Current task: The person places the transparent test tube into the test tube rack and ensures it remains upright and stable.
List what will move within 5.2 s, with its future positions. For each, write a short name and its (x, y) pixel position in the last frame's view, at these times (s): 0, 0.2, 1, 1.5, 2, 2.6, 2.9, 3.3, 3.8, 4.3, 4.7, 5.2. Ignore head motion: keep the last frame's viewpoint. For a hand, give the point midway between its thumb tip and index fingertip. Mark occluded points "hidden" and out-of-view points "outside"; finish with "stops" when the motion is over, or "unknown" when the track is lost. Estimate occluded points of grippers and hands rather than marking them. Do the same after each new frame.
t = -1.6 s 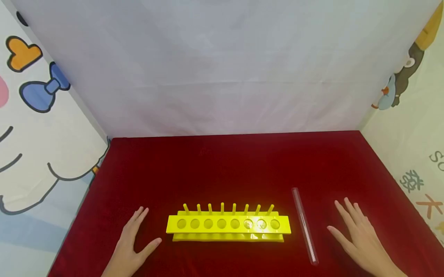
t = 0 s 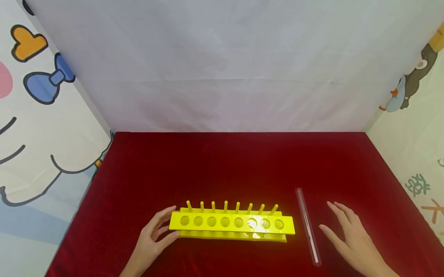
right hand: (316, 210) (314, 210) (307, 208) (305, 207) (303, 206) (298, 204) (295, 204) stops

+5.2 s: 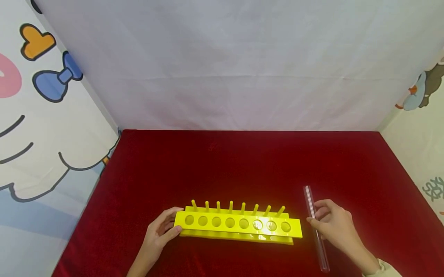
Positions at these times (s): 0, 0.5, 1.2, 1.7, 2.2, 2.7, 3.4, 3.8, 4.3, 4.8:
transparent test tube: (316, 229) (319, 229) (319, 228) (319, 227) (320, 226) (320, 222) (320, 220) (320, 219) (320, 217) (321, 215)
right hand: (302, 208) (304, 207) (306, 207) (306, 207) (307, 206) (309, 206) stops

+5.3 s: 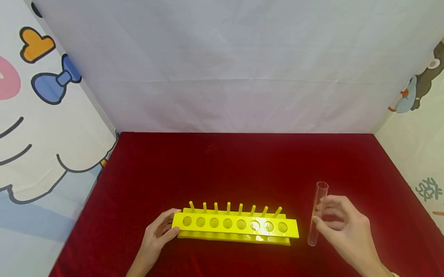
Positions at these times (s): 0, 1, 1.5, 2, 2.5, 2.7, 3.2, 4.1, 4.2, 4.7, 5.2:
transparent test tube: (317, 214) (318, 213) (319, 212) (321, 212) (323, 212) (324, 213) (326, 210) (326, 208) (326, 209) (323, 209) (321, 211)
right hand: (309, 208) (309, 208) (310, 208) (313, 207) (315, 209) (316, 209) (318, 207) (318, 206) (318, 205) (315, 207) (312, 208)

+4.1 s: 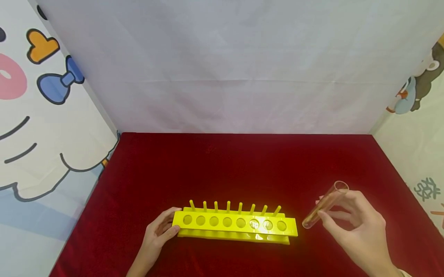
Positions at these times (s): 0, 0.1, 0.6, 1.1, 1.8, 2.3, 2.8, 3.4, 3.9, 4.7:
transparent test tube: (324, 205) (324, 206) (321, 206) (319, 208) (315, 209) (310, 207) (306, 206) (298, 206) (294, 208) (291, 212)
right hand: (316, 203) (316, 203) (313, 204) (310, 205) (306, 206) (302, 206) (297, 205) (291, 205) (288, 207) (285, 210)

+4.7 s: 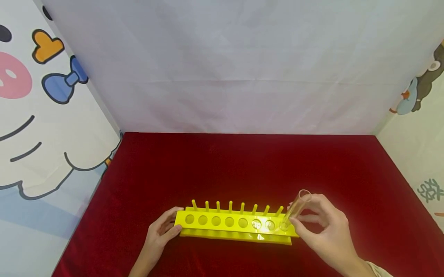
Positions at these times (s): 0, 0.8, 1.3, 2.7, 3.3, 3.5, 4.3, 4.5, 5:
transparent test tube: (293, 212) (293, 213) (293, 215) (291, 216) (291, 217) (291, 217) (290, 219) stops
right hand: (287, 210) (287, 210) (287, 211) (284, 212) (283, 213) (284, 214) (283, 215) stops

